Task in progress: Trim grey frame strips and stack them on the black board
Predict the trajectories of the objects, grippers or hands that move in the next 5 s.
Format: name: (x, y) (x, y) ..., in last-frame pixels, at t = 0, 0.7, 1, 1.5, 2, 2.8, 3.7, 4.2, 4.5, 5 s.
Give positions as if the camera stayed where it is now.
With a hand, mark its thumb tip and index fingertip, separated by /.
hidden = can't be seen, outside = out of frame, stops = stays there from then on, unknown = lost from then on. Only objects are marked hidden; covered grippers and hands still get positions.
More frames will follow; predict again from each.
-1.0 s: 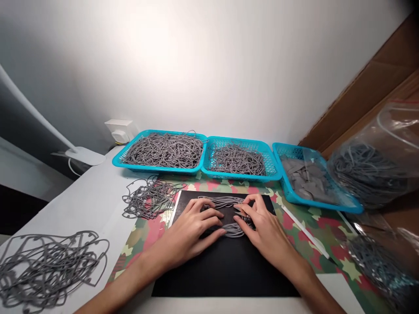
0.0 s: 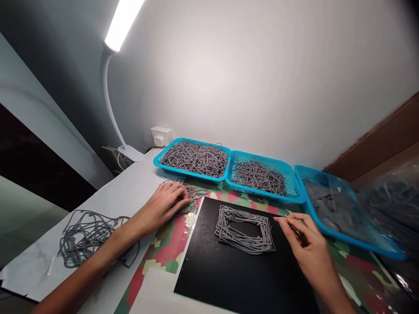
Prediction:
small thread snips: (298, 234) (265, 248) (301, 279) (292, 281) outside outside (290, 235) (281, 227) (290, 225) (291, 230)
grey frame strip: hidden (239, 237) (241, 267) (239, 285) (240, 286) (264, 311) (249, 227) hidden hidden hidden
left hand: (190, 198)/(186, 202) (231, 206)/(225, 220) (225, 246)/(216, 264) (214, 253)/(210, 257) (230, 248)/(229, 255) (241, 264)/(247, 269) (232, 215)/(227, 219) (221, 197)/(218, 198) (205, 198)/(197, 197) (199, 187)/(193, 193)
right hand: (280, 220)/(275, 222) (239, 244)/(236, 243) (269, 274)/(269, 281) (272, 268)/(265, 271) outside outside (277, 229)/(273, 235) (274, 220)/(267, 213) (282, 221)/(279, 216) (283, 223)/(278, 218)

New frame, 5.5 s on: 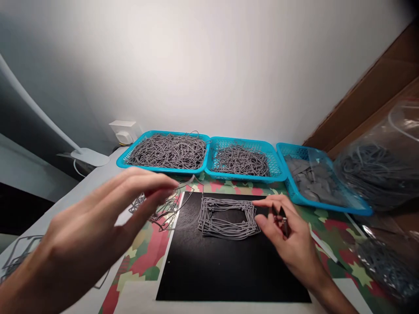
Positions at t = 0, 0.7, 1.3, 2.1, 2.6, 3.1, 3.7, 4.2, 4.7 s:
small thread snips: (282, 222) (263, 252) (279, 233) (279, 207) (277, 212) (258, 265) (272, 270) (275, 219) (266, 212)
grey frame strip: (178, 202) (221, 257) (229, 241) hidden hidden hidden hidden hidden hidden
grey frame strip: hidden hidden hidden hidden (174, 195) (209, 274) (221, 258) (229, 219) (230, 212)
left hand: (166, 196)/(172, 189) (201, 247)/(204, 250) (205, 219)/(202, 227) (180, 211)/(174, 205) (175, 193)/(173, 201) (194, 251)/(191, 251) (188, 259)/(194, 262) (208, 210)/(204, 218) (208, 200)/(205, 199)
right hand: (256, 214)/(252, 208) (242, 251)/(246, 265) (254, 226)/(254, 235) (265, 201)/(265, 198) (263, 202)/(263, 203) (220, 271)/(220, 278) (248, 260)/(238, 255) (253, 216)/(252, 223) (251, 204)/(252, 203)

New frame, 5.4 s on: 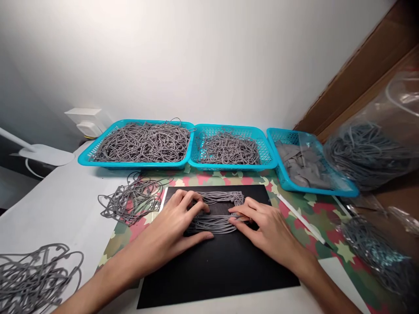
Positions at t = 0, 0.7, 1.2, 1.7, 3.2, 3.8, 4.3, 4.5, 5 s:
small thread snips: (242, 219) (264, 218) (268, 218) (235, 265) (263, 238) (251, 193) (251, 197) stops
grey frame strip: hidden hidden (118, 194) (202, 270) (210, 247) (215, 207) (216, 207) hidden hidden
left hand: (210, 231)/(206, 217) (147, 196)/(147, 194) (122, 172)/(122, 174) (185, 229)/(181, 228) (174, 239)/(180, 235) (188, 201)/(189, 201) (188, 198)/(191, 196) (192, 212)/(198, 211) (202, 223)/(205, 226)
right hand: (231, 218)/(228, 214) (249, 209)/(240, 205) (252, 207)/(244, 204) (200, 272)/(202, 278) (242, 228)/(240, 229) (237, 192)/(242, 200) (239, 194)/(242, 198) (240, 194)/(242, 199) (236, 194)/(238, 199)

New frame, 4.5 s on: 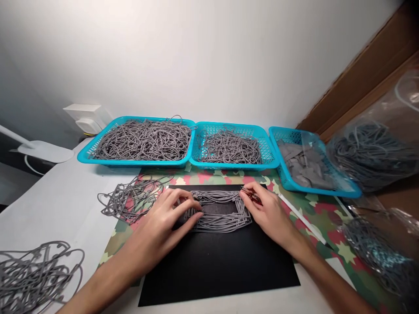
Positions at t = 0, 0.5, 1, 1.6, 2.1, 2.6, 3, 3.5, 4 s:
small thread snips: (252, 196) (255, 197) (256, 197) (265, 203) (266, 203) (267, 211) (219, 257) (301, 274) (262, 292)
grey frame strip: hidden hidden hidden hidden hidden (60, 204) (162, 277) (222, 269) (214, 276)
grey frame strip: hidden hidden hidden hidden hidden hidden hidden (233, 271) (216, 303)
left hand: (194, 211)/(200, 211) (204, 222)/(206, 225) (202, 224)/(208, 221) (146, 195)/(146, 195) (140, 185)/(142, 189) (23, 134)/(33, 145) unknown
right hand: (242, 194)/(244, 199) (238, 194)/(239, 199) (241, 194)/(243, 200) (250, 194)/(251, 193) (251, 193)/(251, 194) (246, 199)/(246, 199) (178, 257)/(177, 256) (270, 267)/(268, 274) (230, 300)/(246, 287)

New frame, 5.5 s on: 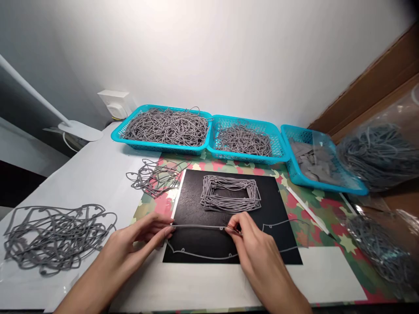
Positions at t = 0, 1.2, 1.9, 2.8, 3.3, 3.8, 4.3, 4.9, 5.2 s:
small thread snips: (238, 233) (275, 246) (307, 231) (310, 235) (311, 235) (313, 237) (314, 242) (307, 215) (280, 199)
grey frame strip: (283, 237) (282, 235) (277, 246) (276, 247) (275, 246) (279, 242) (282, 246) (254, 224) (241, 205)
left hand: (175, 230)/(175, 228) (232, 201)/(229, 195) (237, 207)/(223, 204) (238, 200)/(238, 199) (244, 202)/(243, 201) (247, 201)/(249, 201) (263, 230)/(252, 243) (223, 222)/(219, 230) (215, 189)/(208, 199)
right hand: (237, 227)/(230, 234) (271, 252)/(271, 253) (300, 226)/(299, 236) (296, 230)/(297, 237) (296, 229)/(296, 234) (298, 231)/(294, 232) (291, 236)/(277, 229) (277, 211)/(277, 218) (260, 190)/(259, 201)

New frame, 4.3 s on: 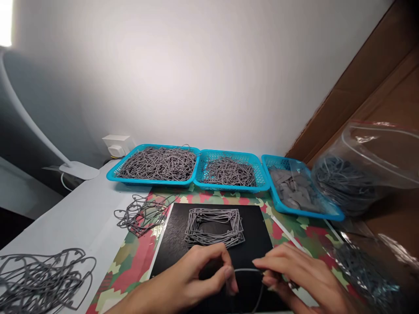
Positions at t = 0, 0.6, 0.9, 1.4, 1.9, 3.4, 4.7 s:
small thread snips: (285, 278) (280, 248) (258, 231) (248, 219) (234, 235) (268, 234) (255, 266)
grey frame strip: (247, 283) (231, 262) (219, 242) (216, 222) hidden hidden hidden
left hand: (238, 268)/(231, 285) (203, 261)/(201, 271) (196, 225)/(192, 235) (197, 211)/(192, 218) (210, 238)/(206, 236) (155, 197)/(157, 202) (179, 254)/(182, 259)
right hand: (267, 273)/(252, 265) (253, 245)/(257, 253) (239, 223)/(241, 235) (236, 213)/(236, 218) (231, 229)/(224, 231) (248, 225)/(246, 217) (233, 255)/(230, 265)

